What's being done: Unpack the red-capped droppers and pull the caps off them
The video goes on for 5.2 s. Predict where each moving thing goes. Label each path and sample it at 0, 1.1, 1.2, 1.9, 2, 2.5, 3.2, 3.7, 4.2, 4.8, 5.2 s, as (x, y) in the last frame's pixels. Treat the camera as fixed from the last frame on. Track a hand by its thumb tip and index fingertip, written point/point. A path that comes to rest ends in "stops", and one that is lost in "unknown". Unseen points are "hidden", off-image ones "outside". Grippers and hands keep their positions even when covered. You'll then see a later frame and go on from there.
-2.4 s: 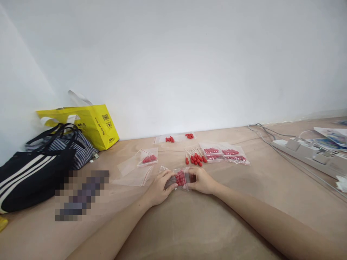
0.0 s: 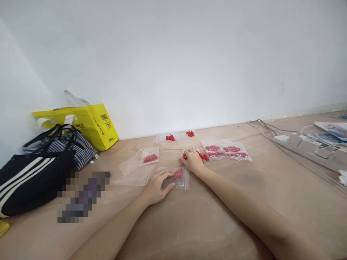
clear zip bag: (175, 178) (180, 179) (180, 179) (180, 180) (179, 180) (180, 181) (179, 178) (177, 176) (177, 177) (139, 163) (134, 172)
bunch of red-capped droppers: (177, 174) (177, 174) (177, 174) (186, 181) (187, 180) (192, 181) (203, 155) (189, 152) (188, 155) hidden hidden
left hand: (173, 184)/(176, 177) (178, 183)/(180, 176) (177, 182)/(180, 175) (178, 184)/(180, 175) (178, 184)/(180, 176) (178, 185)/(180, 176) (173, 183)/(174, 172) (170, 177)/(168, 172) (169, 178)/(166, 170) (131, 164)/(129, 159) (126, 167)/(126, 160)
right hand: (182, 158)/(183, 158) (190, 177)/(188, 179) (188, 180)/(186, 178) (188, 188)/(190, 182) (190, 186)/(190, 180) (194, 188)/(195, 185) (209, 153)/(209, 151) (191, 153)/(188, 149) (188, 157)/(190, 153) (202, 165)/(201, 162) (202, 166)/(199, 163)

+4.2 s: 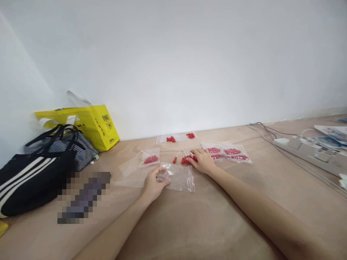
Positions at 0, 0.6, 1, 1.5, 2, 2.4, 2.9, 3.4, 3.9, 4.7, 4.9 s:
clear zip bag: (178, 178) (140, 164) (135, 173) (128, 173) (128, 173) (128, 173) (135, 173) (131, 173) stops
clear zip bag: (150, 157) (150, 157) (150, 157) (152, 153) (168, 158) (171, 165) (168, 166) (171, 164) (171, 169) (168, 179) (168, 179)
left hand: (170, 180)/(166, 171) (132, 164)/(130, 160) (126, 168)/(127, 161) (157, 160)/(159, 159) (167, 167)/(173, 169) (162, 166)/(162, 168) (140, 167)/(140, 163) (163, 175)/(168, 168) (174, 180)/(177, 185) (188, 182)/(183, 185) (190, 184)/(183, 187)
right hand: (188, 158)/(191, 155) (203, 167)/(201, 164) (203, 167)/(200, 165) (202, 168)/(200, 166) (201, 168)/(199, 167) (200, 168)/(198, 168) (178, 163)/(176, 164) (192, 160)/(191, 160) (196, 174)/(193, 171) (192, 180)/(188, 180) (190, 181)/(189, 181)

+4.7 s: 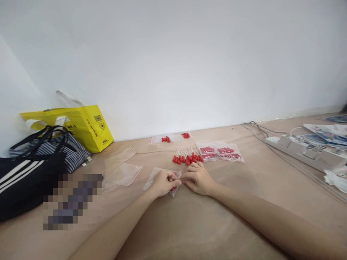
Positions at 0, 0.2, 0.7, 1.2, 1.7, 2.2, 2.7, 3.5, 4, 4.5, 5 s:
clear zip bag: (162, 180) (162, 180) (165, 180) (172, 181) (173, 182) stops
bunch of red-capped droppers: hidden hidden hidden (175, 185) (175, 184) (176, 183) (179, 182) (199, 166) (186, 152) (180, 159) hidden
left hand: (182, 182)/(177, 186) (183, 184)/(177, 187) (179, 178)/(173, 185) (169, 188)/(173, 177) (169, 187)/(172, 177) (170, 187)/(172, 177) (170, 188)/(172, 178) (169, 188)/(172, 179) (169, 188)/(172, 179) (169, 189)/(172, 179) (167, 175)/(170, 171)
right hand: (185, 181)/(181, 181) (183, 181)/(182, 182) (184, 182)/(183, 186) (188, 180)/(188, 181) (182, 193)/(179, 178) (178, 191)/(182, 182) (177, 191)/(182, 186) (202, 163)/(205, 162) (186, 153)/(184, 153) (179, 163)/(182, 160) (195, 170)/(195, 170)

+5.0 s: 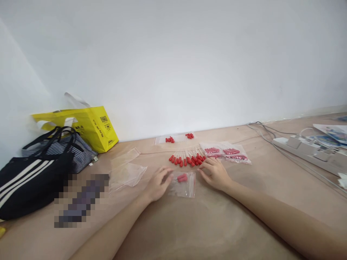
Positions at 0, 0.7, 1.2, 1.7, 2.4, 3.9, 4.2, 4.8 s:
clear zip bag: (180, 184) (178, 183) (177, 183) (178, 182) (178, 183) (179, 182) (179, 182) (176, 173)
bunch of red-capped droppers: (181, 178) (181, 178) (181, 178) (182, 180) (190, 180) (177, 161) stops
left hand: (172, 175)/(175, 171) (177, 159)/(176, 160) (173, 159)/(172, 164) (177, 190)/(178, 179) (177, 190)/(179, 179) (183, 150)/(181, 149) (185, 155)/(183, 153) (172, 181)/(175, 180)
right hand: (200, 170)/(200, 171) (193, 181)/(192, 182) (194, 181)/(191, 182) (185, 189)/(182, 181) (189, 187)/(187, 184) (200, 178)/(199, 180) stops

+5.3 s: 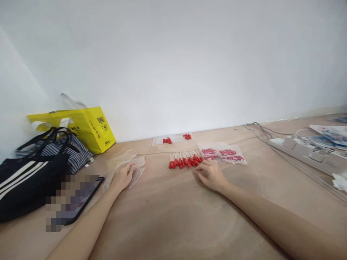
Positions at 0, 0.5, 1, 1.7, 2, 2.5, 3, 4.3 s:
clear zip bag: (209, 152) (209, 152) (199, 153) (177, 191) (180, 189) (180, 194) (180, 194) (178, 197)
left hand: (134, 165)/(136, 165) (149, 174)/(145, 166) (153, 175)/(153, 163) (175, 196)/(176, 180) (178, 192)/(179, 179) (185, 181)/(193, 181) (186, 181)/(189, 186) (187, 184)/(187, 188)
right hand: (199, 172)/(197, 172) (215, 154)/(213, 156) (219, 154)/(219, 152) (196, 178)/(194, 178) (188, 188)/(193, 189) (190, 186)/(194, 192) stops

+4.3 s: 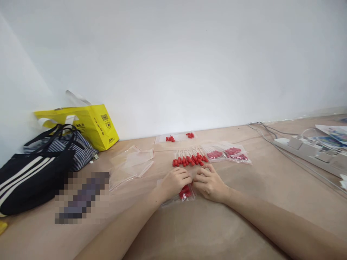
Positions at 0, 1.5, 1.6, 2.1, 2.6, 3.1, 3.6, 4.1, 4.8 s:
clear zip bag: (182, 194) (185, 189) (185, 188) (185, 184) (185, 183) (184, 184) (186, 183) (185, 180) (184, 182)
bunch of red-capped droppers: hidden hidden hidden hidden hidden (188, 184) (192, 180) (207, 162) (190, 157)
left hand: (191, 182)/(190, 185) (181, 200)/(185, 179) (181, 198)/(185, 178) (177, 192)/(182, 179) (177, 191)/(183, 180) (177, 190)/(183, 180) (177, 189)/(183, 180) (170, 188)/(176, 179) (167, 191)/(174, 181)
right hand: (197, 182)/(196, 189) (202, 184)/(195, 188) (199, 183)/(194, 187) (196, 192)/(189, 174) (190, 192)/(189, 179) (189, 191)/(189, 183) (194, 185)/(193, 180) (212, 161)/(211, 158) (191, 156)/(187, 155)

